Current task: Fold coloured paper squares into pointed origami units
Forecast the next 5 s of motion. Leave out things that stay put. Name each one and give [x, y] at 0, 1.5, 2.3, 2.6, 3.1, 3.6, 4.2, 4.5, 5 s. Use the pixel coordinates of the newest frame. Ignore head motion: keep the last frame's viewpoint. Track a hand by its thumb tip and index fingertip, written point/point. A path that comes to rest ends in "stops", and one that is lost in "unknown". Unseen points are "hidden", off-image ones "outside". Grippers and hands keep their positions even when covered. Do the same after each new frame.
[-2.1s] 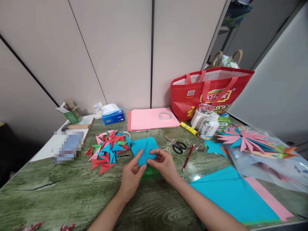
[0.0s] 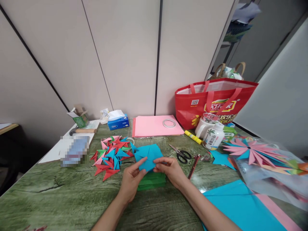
blue folded origami paper: [148, 163] [151, 171] [152, 173] [149, 167] [144, 161] [143, 162] [147, 163] [148, 165] [149, 165]
left hand: [147, 170]/[147, 158] [146, 167]/[143, 159] [147, 169]/[148, 160] [144, 166]/[146, 160] [142, 165]/[142, 157] [142, 166]/[142, 159] [147, 168]/[146, 159] [148, 170]/[147, 162] [146, 168]/[144, 165]
right hand: [157, 165]/[155, 162] [155, 165]/[155, 158] [154, 171]/[152, 158] [156, 169]/[151, 162] [152, 174]/[147, 172] [152, 176]/[145, 174] [154, 168]/[152, 167] [151, 170]/[151, 169] [152, 169]/[150, 168]

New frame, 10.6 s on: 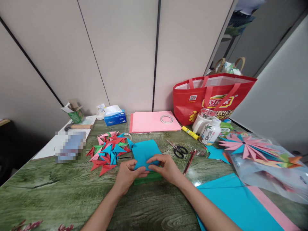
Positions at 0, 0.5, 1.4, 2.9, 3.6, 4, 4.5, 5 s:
blue folded origami paper: [145, 164] [146, 163] [147, 164] [143, 171] [145, 173] stops
left hand: [148, 169]/[145, 168] [147, 168]/[145, 168] [147, 168]/[144, 167] [143, 163]/[144, 169] [148, 168]/[147, 174] [152, 172]/[150, 175] [151, 172]/[149, 174] [152, 171]/[151, 173]
right hand: [148, 168]/[147, 165] [150, 169]/[148, 163] [150, 164]/[149, 152] [147, 167]/[139, 160] [146, 166]/[148, 164] [149, 162]/[147, 161] [150, 161]/[147, 161] [149, 162]/[149, 163]

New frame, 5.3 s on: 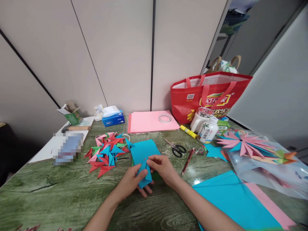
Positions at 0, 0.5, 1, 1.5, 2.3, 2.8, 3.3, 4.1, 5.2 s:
left hand: [150, 171]/[150, 173] [150, 171]/[150, 172] [147, 169]/[151, 174] [151, 175]/[149, 173] [147, 167]/[150, 170] [147, 169]/[150, 172] [151, 173]/[148, 179] [154, 176]/[154, 182] [149, 169]/[143, 177]
right hand: [146, 162]/[147, 164] [146, 165]/[145, 162] [147, 165]/[146, 164] [144, 166]/[145, 164] [144, 171]/[143, 166] [145, 173]/[142, 165] [147, 162]/[147, 161] [149, 159]/[150, 164] [147, 161]/[151, 171]

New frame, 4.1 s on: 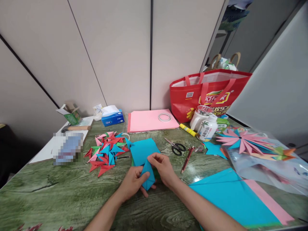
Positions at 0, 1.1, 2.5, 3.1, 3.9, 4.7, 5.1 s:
blue folded origami paper: [148, 176] [147, 171] [149, 176] [150, 179] [149, 175] [142, 159] [142, 160]
left hand: [153, 174]/[154, 180] [149, 168]/[143, 176] [153, 173]/[148, 179] [155, 176]/[153, 181] [151, 170]/[147, 176] [142, 162]/[139, 158] [143, 165]/[142, 160]
right hand: [148, 157]/[150, 163] [147, 160]/[150, 169] [148, 159]/[153, 168] [150, 157]/[153, 165] [145, 161]/[151, 167] [145, 160]/[147, 160] [144, 164]/[145, 159]

